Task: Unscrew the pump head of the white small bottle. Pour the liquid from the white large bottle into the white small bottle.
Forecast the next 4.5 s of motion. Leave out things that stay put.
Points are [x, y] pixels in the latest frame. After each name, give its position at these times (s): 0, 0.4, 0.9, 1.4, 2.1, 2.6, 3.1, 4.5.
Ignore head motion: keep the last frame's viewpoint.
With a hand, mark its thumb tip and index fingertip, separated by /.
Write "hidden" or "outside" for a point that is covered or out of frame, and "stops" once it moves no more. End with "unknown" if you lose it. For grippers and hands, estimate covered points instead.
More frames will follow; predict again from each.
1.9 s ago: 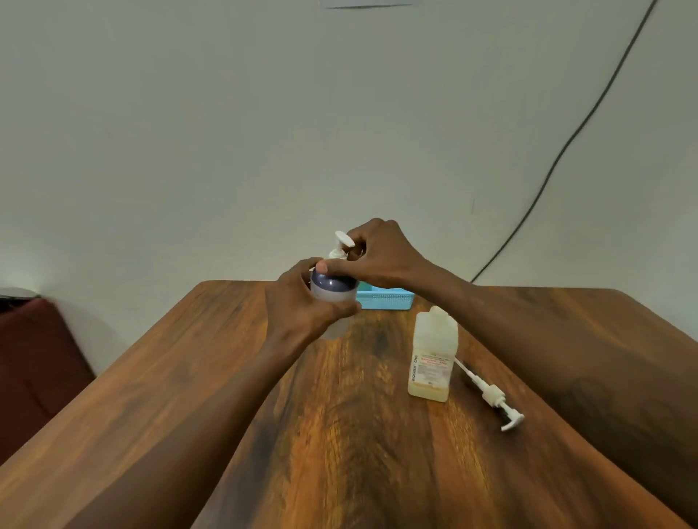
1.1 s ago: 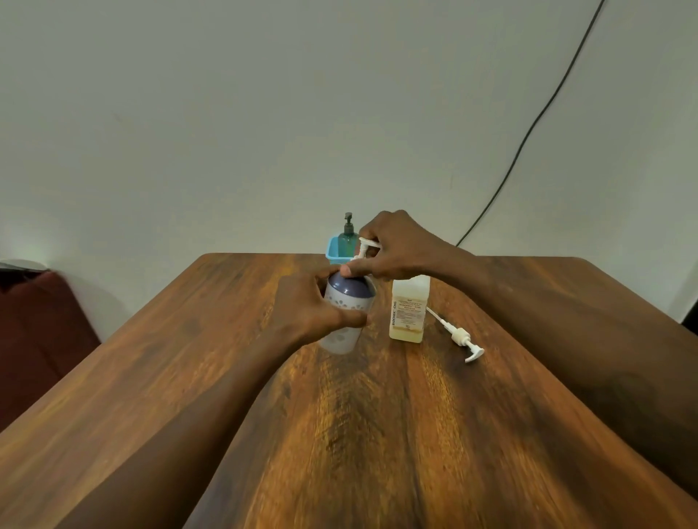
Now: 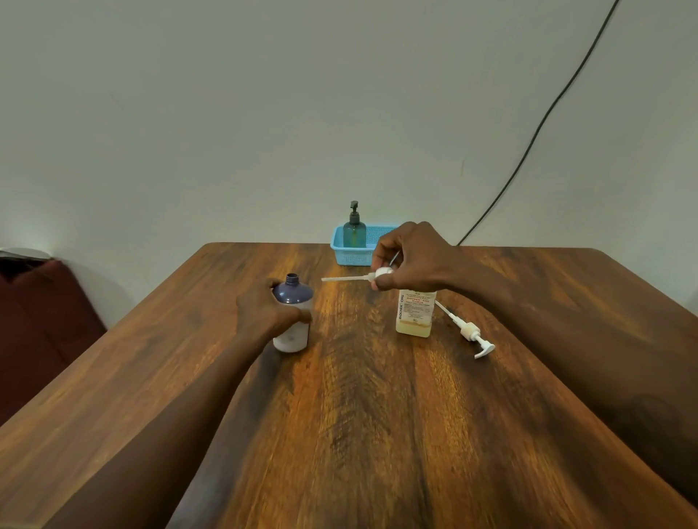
small white bottle with purple top: [292, 314] [325, 318] [345, 319] [375, 293] [372, 298] [362, 301] [360, 304] [358, 306]
small white pump head: [380, 276] [378, 332] [385, 341] stops
large white rectangular bottle: [416, 305] [416, 305] [416, 305] [416, 305] [422, 261] [417, 255] [423, 251] [417, 236]
left hand: [310, 315]/[286, 285] [341, 322]/[315, 282] [365, 325]/[337, 283] [395, 299]/[371, 258] [393, 305]/[380, 265] [384, 307]/[368, 267] [383, 309]/[365, 272] [380, 310]/[363, 277]
right hand: [374, 284]/[377, 271] [366, 337]/[382, 326] [378, 332]/[391, 335] [409, 280]/[432, 242] [406, 275]/[418, 237] [414, 273]/[406, 233] [418, 276]/[401, 237] [415, 257]/[386, 235]

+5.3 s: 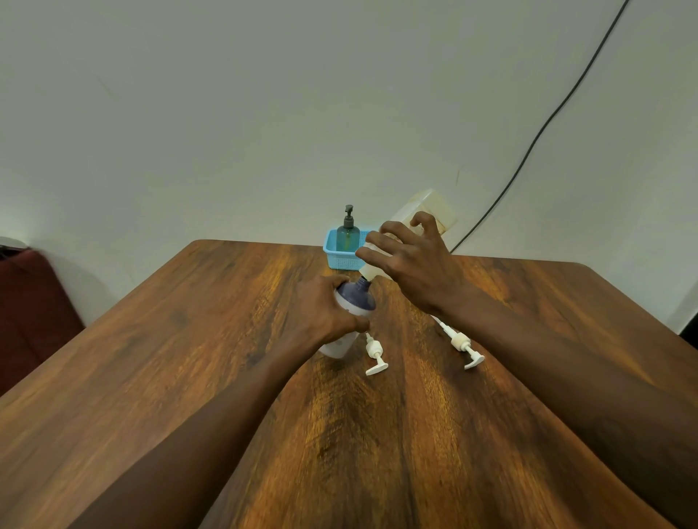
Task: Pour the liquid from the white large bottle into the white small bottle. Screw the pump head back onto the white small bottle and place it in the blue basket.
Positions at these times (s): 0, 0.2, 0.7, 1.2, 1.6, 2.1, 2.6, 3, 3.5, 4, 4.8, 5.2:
small white bottle with purple top: [348, 315] [350, 316] [346, 313] [345, 310] [347, 314] [333, 316] [311, 322] [309, 323] [316, 325] [334, 305] [352, 294] [351, 290]
small white pump head: [374, 349] [374, 349] [374, 349] [374, 349] [374, 349] [374, 349] [369, 352] [359, 248] [367, 227] [347, 250] [360, 244] [357, 240]
large white rectangular bottle: [408, 231] [407, 226] [397, 268] [405, 305] stops
left hand: [370, 317]/[354, 285] [374, 318]/[354, 285] [367, 319]/[349, 281] [366, 316]/[344, 275] [366, 319]/[344, 278] [351, 321]/[329, 279] [329, 326]/[308, 286] [326, 328]/[309, 288] [333, 329]/[314, 288] [360, 306]/[335, 264] [379, 289]/[353, 254] [376, 284]/[353, 251]
right hand: [399, 261]/[370, 244] [393, 260]/[363, 241] [392, 285]/[381, 242] [396, 301]/[413, 264] [404, 311]/[420, 265] [377, 323]/[361, 290] [376, 354]/[352, 348] [354, 257]/[356, 234] [360, 236]/[367, 214] [344, 266]/[341, 241] [352, 252]/[363, 214] [350, 244]/[358, 207]

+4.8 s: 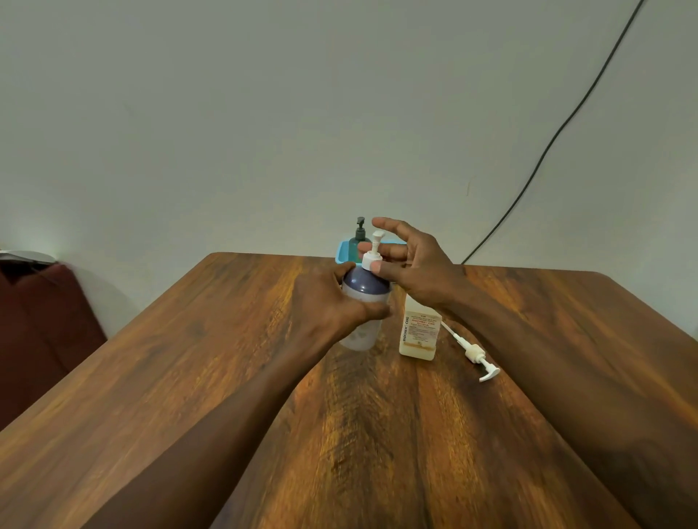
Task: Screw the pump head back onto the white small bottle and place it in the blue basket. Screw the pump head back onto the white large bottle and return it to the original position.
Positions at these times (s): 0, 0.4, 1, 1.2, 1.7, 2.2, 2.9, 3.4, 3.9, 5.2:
small white bottle with purple top: [364, 307] [363, 302] [364, 303] [366, 304] [366, 294] [377, 255] [399, 230] [397, 252] stops
small white pump head: [372, 257] [369, 253] [370, 248] [372, 247] [372, 248] [384, 210] [405, 202] [398, 226] stops
large white rectangular bottle: [421, 323] [421, 323] [421, 323] [421, 323] [421, 323] [421, 323] [421, 323] [421, 323] [421, 323] [388, 312]
long white pump head: [474, 352] [474, 352] [474, 352] [474, 352] [474, 352] [474, 352] [474, 352] [474, 352] [474, 352] [437, 307]
left hand: [391, 301]/[365, 267] [389, 296]/[365, 263] [391, 295]/[365, 267] [391, 297]/[365, 266] [392, 289]/[365, 258] [403, 249]/[378, 221] [413, 216]/[397, 211] [404, 238]/[389, 236] [407, 236]/[394, 241] [401, 312]/[376, 274]
right hand: [364, 265]/[375, 228] [362, 257]/[370, 221] [360, 260]/[365, 221] [355, 257]/[361, 221] [359, 234]/[393, 240] [376, 204]/[381, 198] [398, 204]/[403, 201] [394, 231]/[400, 232] [412, 243]/[415, 236] [444, 301]/[430, 292]

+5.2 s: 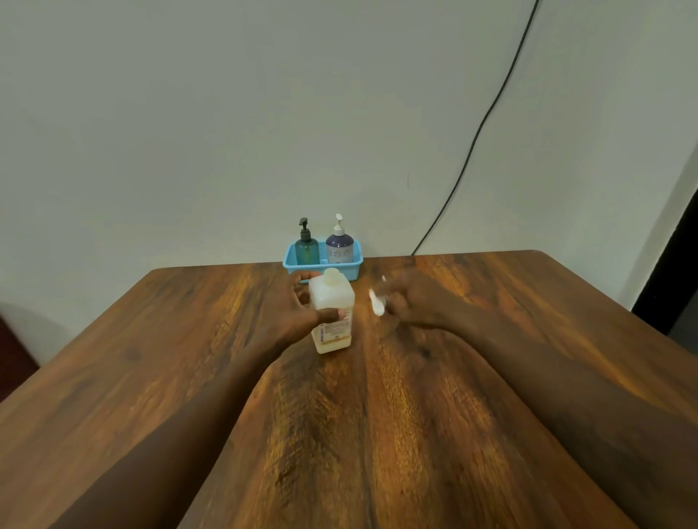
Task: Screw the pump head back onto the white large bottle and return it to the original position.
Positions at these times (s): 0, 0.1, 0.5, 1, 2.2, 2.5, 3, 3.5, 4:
large white rectangular bottle: [332, 312] [323, 313] [306, 317] [306, 301] [317, 272] [315, 273] [316, 271] [313, 267] [315, 276]
long white pump head: [378, 302] [371, 253] [347, 196] [310, 224] [317, 205] [318, 207] [313, 204] [314, 202] [316, 211]
left hand: [341, 311]/[314, 275] [333, 311]/[307, 275] [320, 309]/[289, 277] [314, 291]/[287, 258] [328, 248]/[301, 215] [326, 246]/[304, 219] [325, 248]/[303, 217] [323, 245]/[298, 215] [326, 256]/[301, 221]
right hand: [383, 295]/[370, 288] [369, 262]/[364, 248] [346, 192]/[345, 182] [305, 226]/[303, 215] [301, 215]/[327, 190] [312, 212]/[321, 184] [304, 212]/[318, 183] [306, 205]/[311, 178] [302, 218]/[293, 187]

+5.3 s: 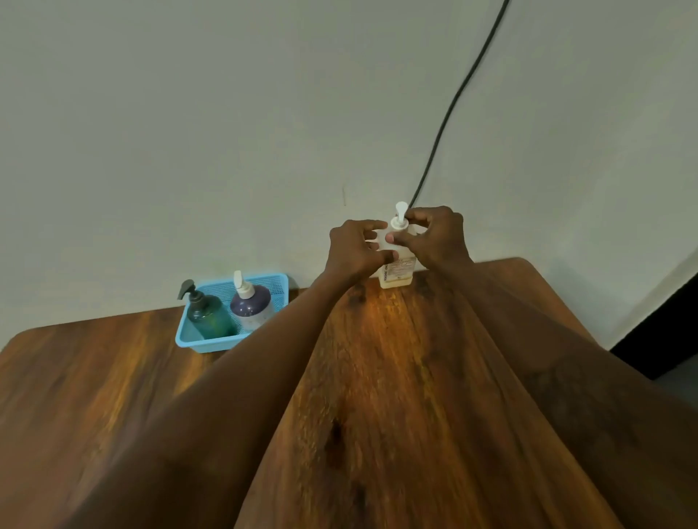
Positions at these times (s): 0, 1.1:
long white pump head: [399, 222] [411, 230]
left hand: [400, 253]/[382, 227] [403, 260]/[395, 237]
right hand: [389, 235]/[401, 216] [396, 243]/[414, 231]

